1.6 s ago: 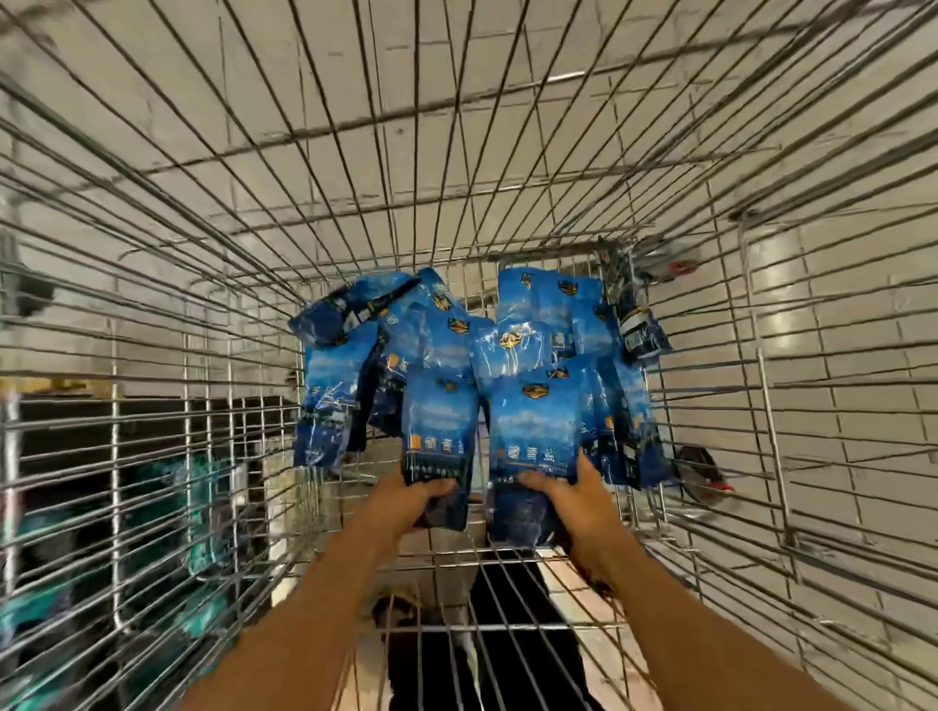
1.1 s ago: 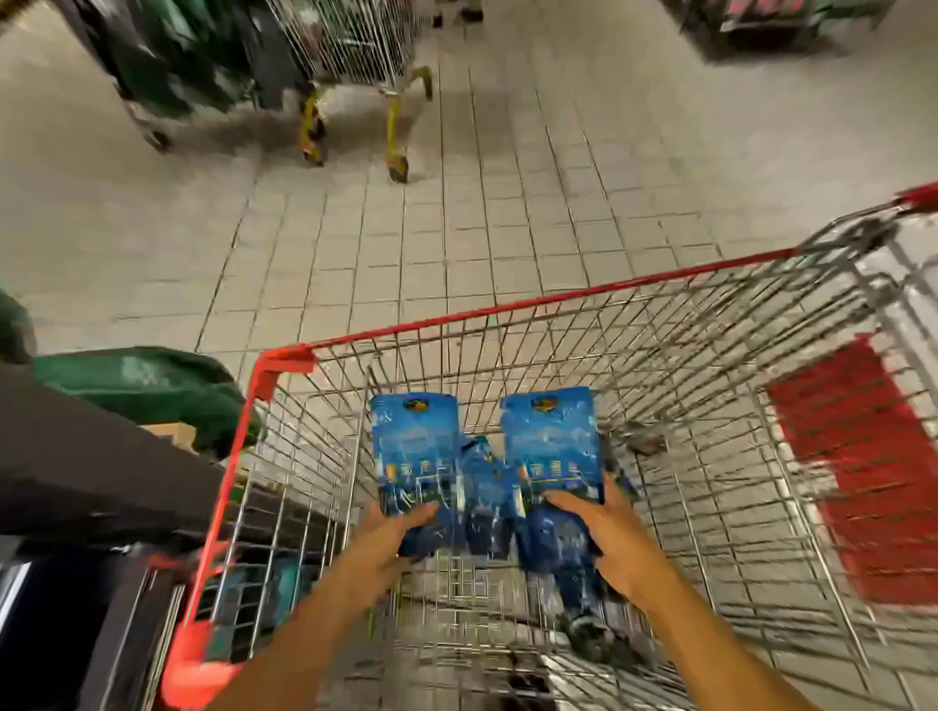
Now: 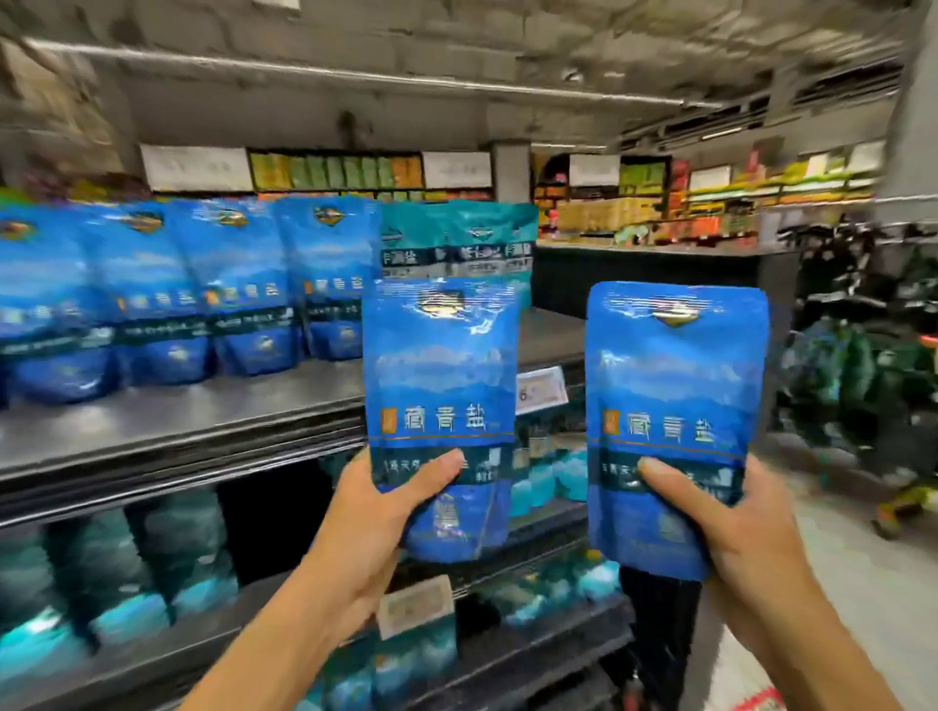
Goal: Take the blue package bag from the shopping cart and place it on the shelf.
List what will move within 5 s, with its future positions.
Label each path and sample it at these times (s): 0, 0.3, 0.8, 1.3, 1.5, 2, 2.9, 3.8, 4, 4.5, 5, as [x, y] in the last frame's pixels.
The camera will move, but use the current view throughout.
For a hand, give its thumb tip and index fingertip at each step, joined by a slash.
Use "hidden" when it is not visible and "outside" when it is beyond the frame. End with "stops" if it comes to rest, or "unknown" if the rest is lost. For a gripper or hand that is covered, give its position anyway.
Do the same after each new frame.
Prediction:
blue salt bag: [440, 418] outside outside outside outside outside outside stops
blue salt bag: [674, 425] [351, 347] outside outside outside outside outside stops
left hand: [463, 463]/[451, 438] [151, 417]/[174, 382] outside outside outside outside [70, 533]/[67, 550] outside outside outside outside
right hand: [653, 478]/[652, 432] [345, 403]/[364, 359] outside outside outside outside [287, 542]/[289, 553] outside outside outside outside

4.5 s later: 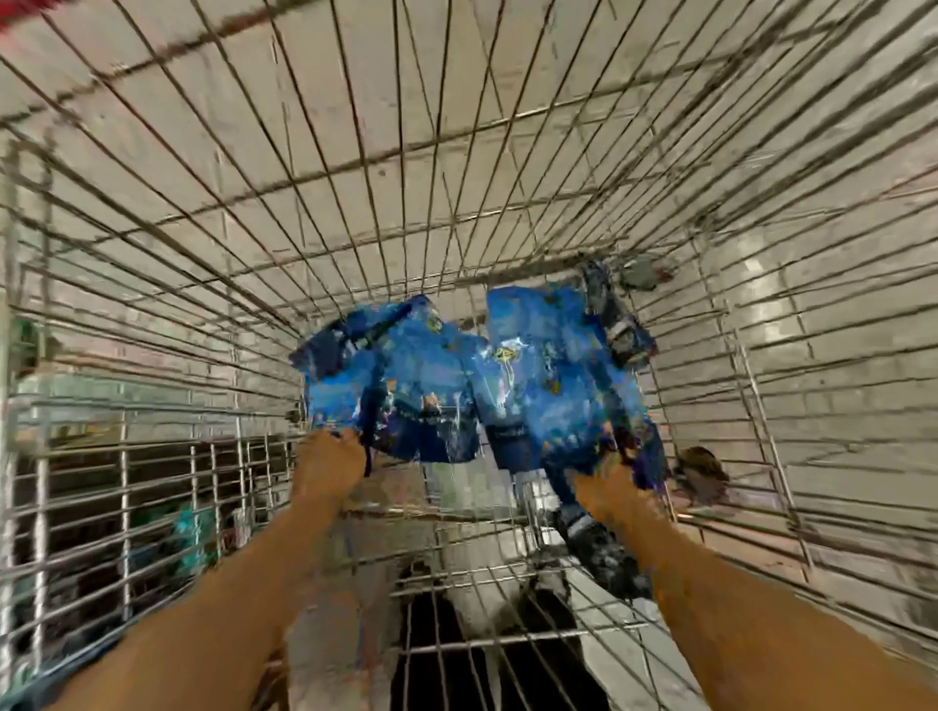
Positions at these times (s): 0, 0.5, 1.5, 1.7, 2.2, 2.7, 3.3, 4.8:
blue salt bag: [340, 403] [352, 416] [374, 391] [290, 345] hidden hidden hidden hidden
blue salt bag: [569, 425] [564, 419] [559, 358] [596, 286] hidden hidden hidden hidden
left hand: [344, 430]/[339, 448] [397, 445]/[321, 448] [400, 412]/[378, 401] [287, 310]/[284, 312] unknown
right hand: [575, 479]/[595, 470] [543, 469]/[603, 446] [535, 391]/[552, 370] [567, 307]/[588, 284] unknown

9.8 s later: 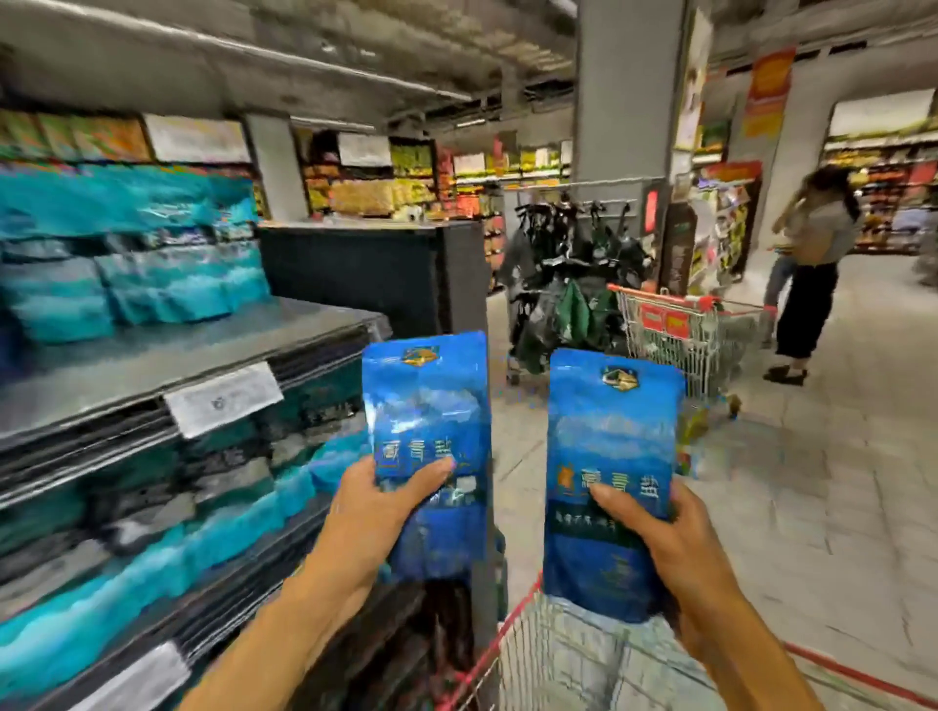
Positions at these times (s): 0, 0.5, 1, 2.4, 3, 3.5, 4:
blue salt bag: [429, 454] outside outside outside stops
blue salt bag: [608, 484] [63, 404] outside outside stops
left hand: [459, 472]/[448, 447] outside outside outside [402, 541]/[406, 559] outside outside
right hand: [596, 503]/[593, 471] [17, 446]/[37, 393] outside [30, 338]/[57, 326] [509, 493]/[503, 501] outside outside

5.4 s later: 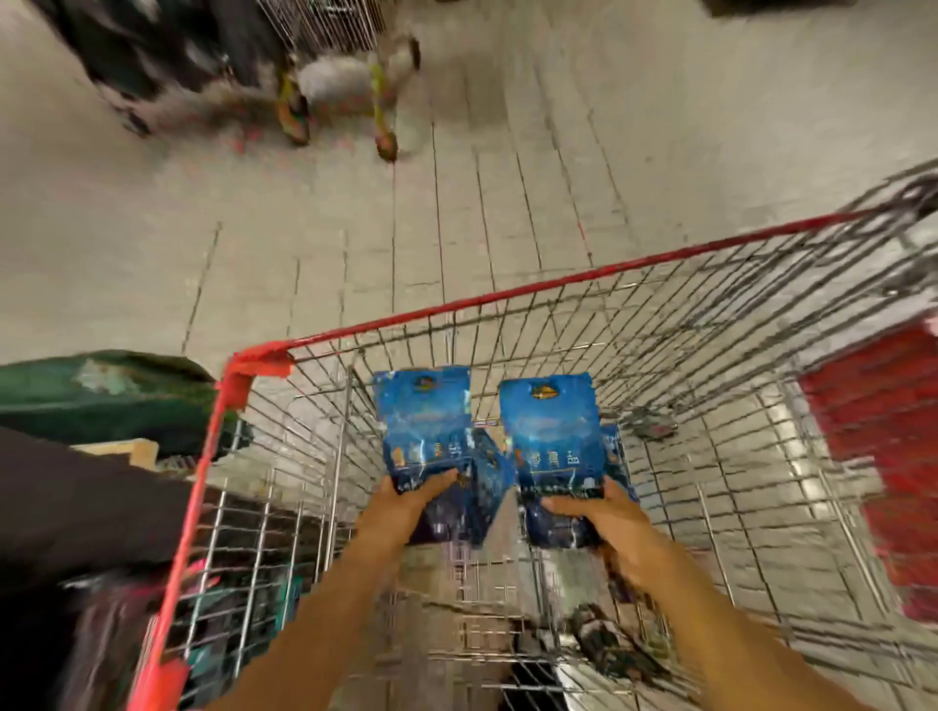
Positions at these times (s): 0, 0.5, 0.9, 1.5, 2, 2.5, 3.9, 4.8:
blue salt bag: [429, 454] outside hidden hidden hidden hidden hidden hidden
blue salt bag: [554, 459] [208, 376] hidden hidden hidden hidden hidden hidden
right hand: [541, 512]/[556, 481] outside/[157, 424] unknown

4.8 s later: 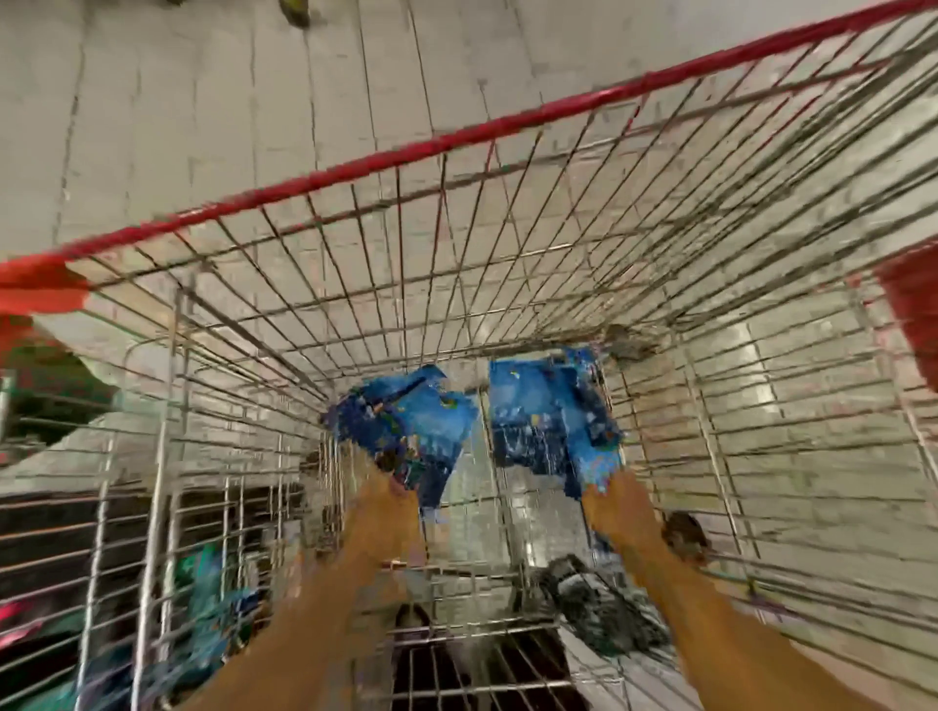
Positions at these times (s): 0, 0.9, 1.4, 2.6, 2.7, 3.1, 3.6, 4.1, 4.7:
blue salt bag: [432, 444] [440, 449] [430, 468] hidden hidden hidden hidden hidden hidden
blue salt bag: [583, 403] [566, 399] [559, 432] hidden hidden hidden hidden hidden hidden
left hand: [411, 487]/[399, 487] [456, 484]/[429, 466] [446, 502]/[429, 481] unknown
right hand: [596, 496]/[589, 496] [570, 413]/[599, 423] [551, 464]/[564, 441] unknown

